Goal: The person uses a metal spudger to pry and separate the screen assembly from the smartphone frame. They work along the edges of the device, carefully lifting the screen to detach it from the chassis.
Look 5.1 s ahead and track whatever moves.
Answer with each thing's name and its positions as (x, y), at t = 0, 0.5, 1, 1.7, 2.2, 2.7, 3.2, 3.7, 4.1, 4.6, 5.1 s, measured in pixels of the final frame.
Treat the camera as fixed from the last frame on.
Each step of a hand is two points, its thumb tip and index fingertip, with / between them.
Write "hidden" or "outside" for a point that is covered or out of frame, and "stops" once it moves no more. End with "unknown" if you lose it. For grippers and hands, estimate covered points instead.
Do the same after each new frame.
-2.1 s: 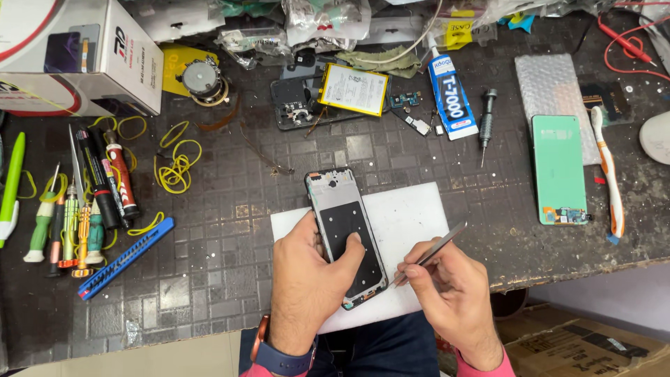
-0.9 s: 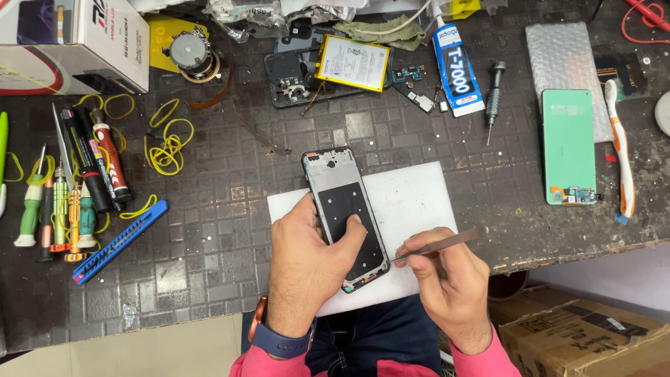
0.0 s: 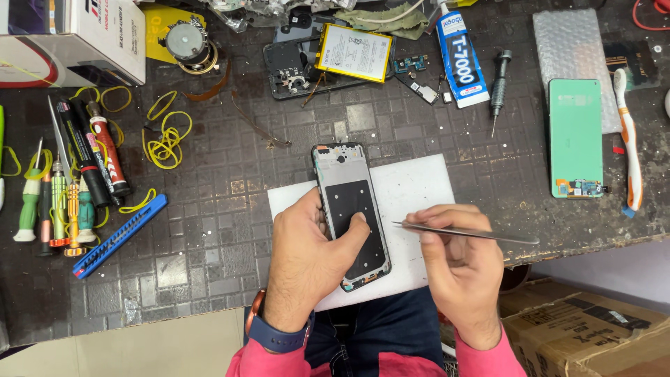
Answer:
metal tweezers (pry tool): (466, 232) (458, 231) (456, 263) (452, 271) (427, 264) (426, 245) (424, 230) (422, 231) (428, 236) (456, 234) (264, 342)
left hand: (360, 214)/(354, 200) (358, 214)/(351, 202) (356, 215)/(349, 201) (356, 215)/(350, 199) (355, 216)/(350, 202) (356, 216)/(349, 202) (356, 217)/(349, 201) (356, 215)/(349, 201) (357, 217)/(349, 201) (358, 217)/(347, 201) (357, 213)/(337, 213)
right hand: (426, 233)/(436, 220) (456, 230)/(447, 228) (425, 262)/(426, 255) (415, 264)/(421, 256) (403, 252)/(403, 245) (401, 246)/(405, 236) (399, 232)/(402, 224) (399, 232)/(402, 226) (395, 232)/(400, 226) (414, 229)/(411, 223) (254, 361)/(285, 301)

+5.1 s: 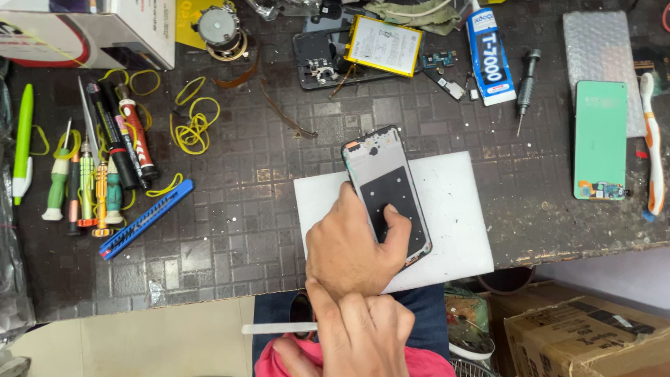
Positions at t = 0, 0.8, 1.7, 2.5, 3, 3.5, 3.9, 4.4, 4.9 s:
smartphone frame: (386, 198) (386, 196) (390, 195) (390, 216) stops
metal tweezers (pry tool): (291, 328) (291, 347) (317, 359) (503, 246) (472, 249) (472, 248) (480, 256) (464, 215) (470, 218)
left hand: (389, 206)/(368, 204) (383, 210)/(363, 212) (387, 209)/(362, 214) (392, 212)/(383, 207) (393, 210)/(386, 201) (392, 209)/(387, 198) stops
right hand: (280, 345)/(313, 288) (281, 344)/(311, 292) (289, 349)/(325, 302) (487, 249)/(494, 232) (446, 248)/(455, 239) (441, 248)/(452, 240) (434, 241)/(447, 235) (426, 212)/(435, 206) (431, 221)/(438, 215)

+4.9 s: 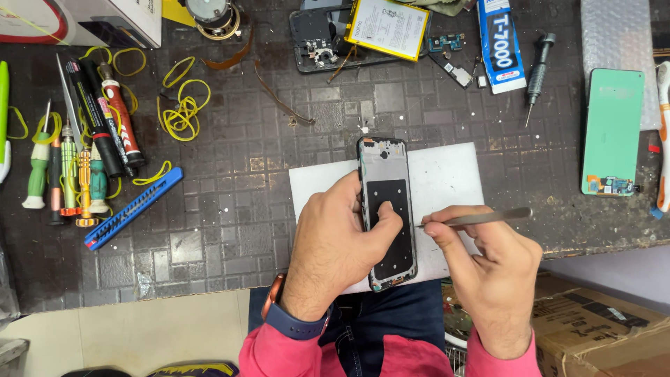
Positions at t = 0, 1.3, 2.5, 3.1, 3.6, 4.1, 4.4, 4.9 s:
smartphone frame: (387, 214) (387, 216) (386, 211) (384, 212) (384, 210) (385, 209) (391, 198) (397, 197)
metal tweezers (pry tool): (474, 219) (472, 204) (537, 217) (467, 279) (454, 280) (481, 265) (496, 262) (531, 241)
left hand: (389, 207)/(384, 192) (390, 208)/(384, 195) (386, 203)/(383, 189) (387, 203)/(380, 191) (387, 202)/(381, 190) (386, 201)/(381, 189) (389, 193)/(380, 194) (393, 203)/(391, 192)
right hand: (432, 221)/(440, 215) (424, 197)/(433, 195) (499, 207)/(479, 188) (428, 248)/(445, 243) (416, 245)/(433, 240) (445, 238)/(455, 231) (472, 248)/(468, 240) (486, 249)/(503, 232)

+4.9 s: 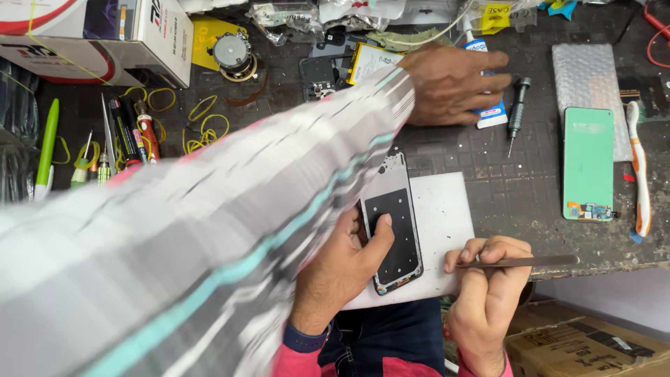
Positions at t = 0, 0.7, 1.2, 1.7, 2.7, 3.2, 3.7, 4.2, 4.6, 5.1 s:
smartphone frame: (390, 222) (398, 226) (399, 228) (401, 229) (395, 229) (394, 232) (390, 231) (393, 227) (409, 223) (431, 265)
metal tweezers (pry tool): (513, 263) (515, 254) (504, 252) (503, 251) (495, 240) (499, 241) (498, 240) (509, 240) (528, 255) (551, 201)
left hand: (386, 227)/(385, 218) (392, 225)/(371, 243) (400, 231)/(391, 216) (399, 225)/(393, 226) (392, 220)/(370, 229) (393, 221)/(367, 212) (386, 224)/(354, 191) (389, 227)/(373, 197) (427, 248)/(422, 223) (406, 283)/(413, 267)
right hand: (474, 271)/(486, 254) (494, 257)/(489, 247) (473, 251)/(475, 243) (473, 249)/(473, 241) (478, 243)/(466, 236) (479, 243)/(474, 232) (475, 240)/(471, 231) (505, 243)/(486, 241) (495, 270)/(499, 268) (484, 221)/(510, 223)

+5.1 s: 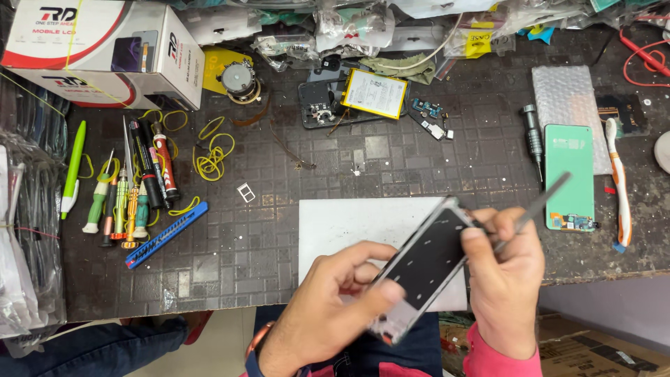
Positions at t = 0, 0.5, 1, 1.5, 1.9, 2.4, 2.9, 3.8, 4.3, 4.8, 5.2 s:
smartphone frame: (421, 270) (345, 245) (360, 276) (366, 250) (363, 258) (359, 259) (359, 258) (355, 258) (356, 259) (356, 260) (352, 243)
metal tweezers (pry tool): (532, 212) (512, 238) (515, 245) (570, 274) (498, 262) (467, 259) (456, 281) (424, 300) (430, 299) (430, 297) (465, 276)
left hand: (395, 285)/(404, 272) (368, 260)/(368, 229) (398, 301)/(378, 248) (400, 285)/(375, 220) (402, 286)/(366, 231) (400, 285)/(362, 232) (399, 287)/(363, 232) (394, 281)/(360, 231) (393, 284)/(360, 233) (393, 283)/(359, 233) (381, 265)/(377, 236)
right hand: (471, 231)/(496, 232) (492, 248)/(480, 243) (509, 243)/(505, 240) (543, 266)/(541, 255) (471, 257)/(479, 252) (443, 265)/(452, 253) (429, 263)/(443, 258) (409, 268)/(411, 257) (414, 260)/(414, 256) (413, 251)/(414, 252) (418, 252)/(433, 246)

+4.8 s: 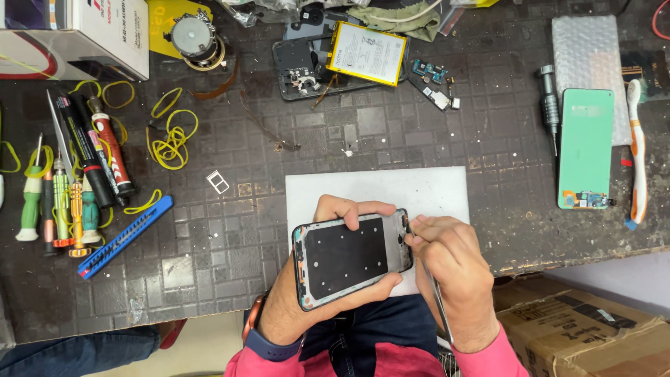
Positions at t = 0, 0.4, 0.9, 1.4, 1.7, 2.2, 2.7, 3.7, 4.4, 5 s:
smartphone frame: (353, 258) (347, 239) (364, 220) stops
metal tweezers (pry tool): (435, 291) (474, 267) (515, 241) (477, 258) (477, 265) (462, 277) (461, 280) (456, 256) (462, 268) (460, 244)
left hand: (396, 281)/(355, 226) (381, 261)/(377, 231) (379, 223)/(363, 198) (382, 221)/(360, 193) stops
right hand: (414, 239)/(417, 243) (420, 240)/(438, 234) (467, 237)/(476, 221) (445, 260)/(442, 254) (444, 262)/(442, 257) (425, 262)/(431, 258) (425, 266)/(431, 262) (423, 247)/(429, 247) (424, 251)/(427, 251) (424, 242)/(428, 239)

